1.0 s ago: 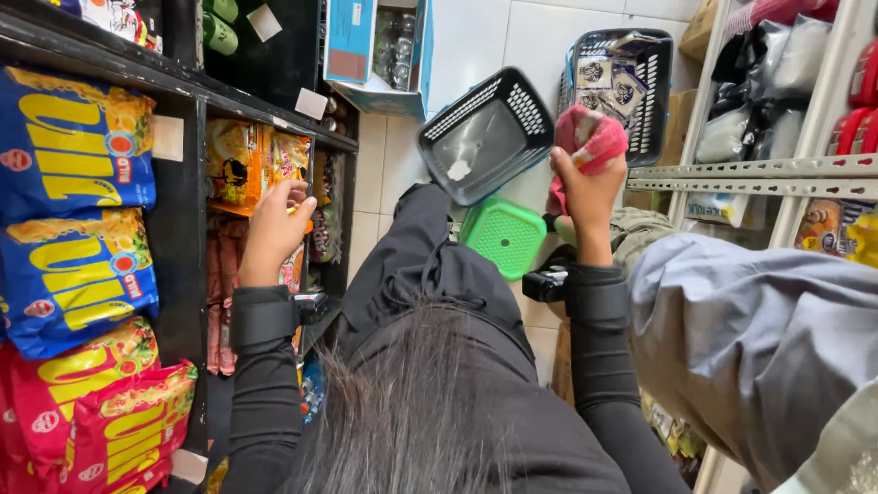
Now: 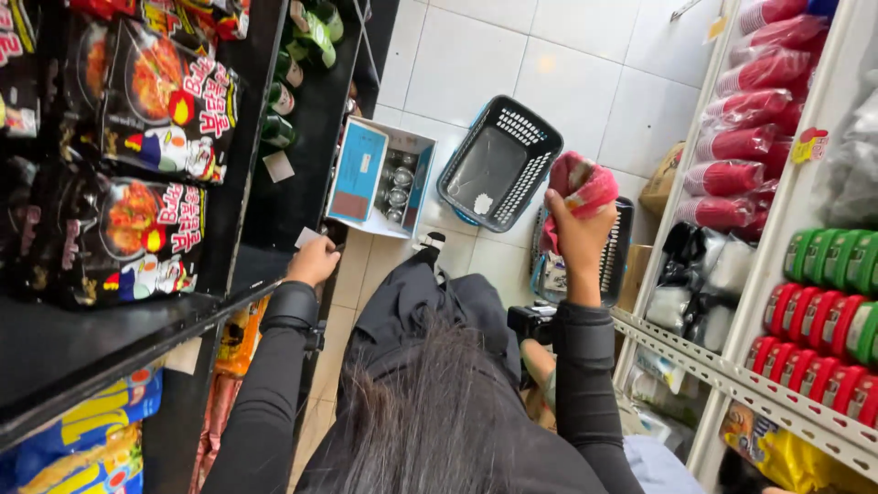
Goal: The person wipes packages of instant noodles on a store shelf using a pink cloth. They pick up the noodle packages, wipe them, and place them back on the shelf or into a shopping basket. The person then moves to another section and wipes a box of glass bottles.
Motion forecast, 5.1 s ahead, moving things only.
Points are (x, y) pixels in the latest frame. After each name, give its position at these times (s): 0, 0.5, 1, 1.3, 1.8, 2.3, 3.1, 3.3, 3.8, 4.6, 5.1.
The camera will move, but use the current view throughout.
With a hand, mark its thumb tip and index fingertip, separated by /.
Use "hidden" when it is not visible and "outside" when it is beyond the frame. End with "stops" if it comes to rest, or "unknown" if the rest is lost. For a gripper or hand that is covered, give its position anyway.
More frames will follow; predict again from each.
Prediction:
pink cloth: (582, 188) (598, 85) outside outside (436, 24) (403, 31) (408, 1) outside outside (526, 59) (489, 79)
left hand: (337, 254)/(330, 248) (346, 244)/(345, 247) (390, 170)/(379, 166) (424, 161)/(410, 161) (453, 214)/(440, 218) (470, 239)/(461, 246) (465, 214)/(455, 218) (478, 220)/(467, 224) (479, 200)/(467, 200) (438, 273)/(428, 273) (437, 298)/(425, 297)
right hand: (549, 195)/(576, 177) (571, 96)/(591, 76) outside outside (442, 58)/(415, 30) (405, 57)/(376, 27) (416, 34)/(386, 4) (450, 11)/outside (482, 12)/outside (521, 87)/(510, 64) (486, 108)/(473, 72)

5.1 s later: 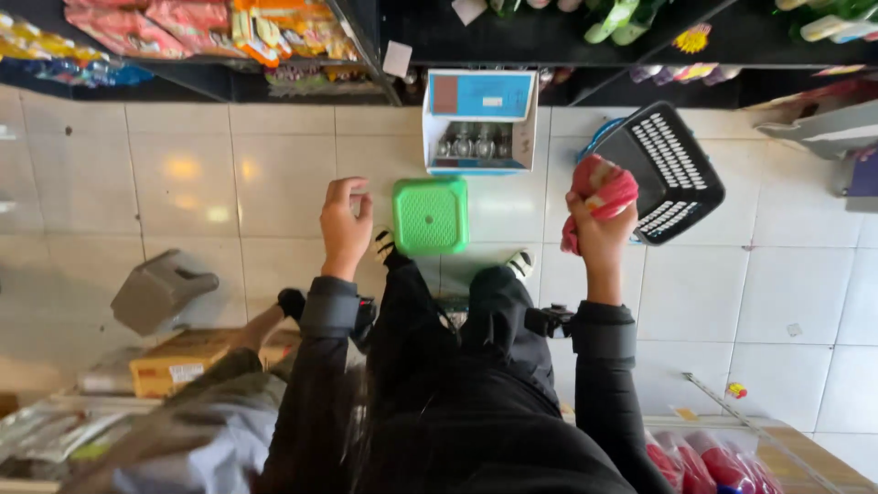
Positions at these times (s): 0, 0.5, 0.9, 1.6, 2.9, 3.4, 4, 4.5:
pink cloth: (602, 192) (713, 224) (754, 259) outside outside outside outside outside
left hand: (367, 194)/(365, 180) (430, 216)/(429, 205) (449, 208)/(451, 199) (605, 228)/(607, 220) (737, 198)/(743, 187) (815, 183)/(821, 174) (818, 173)/(826, 166) (758, 140)/(764, 131)
right hand: (573, 197)/(606, 174) (678, 226)/(708, 214) (723, 254)/(753, 245) outside outside outside outside outside

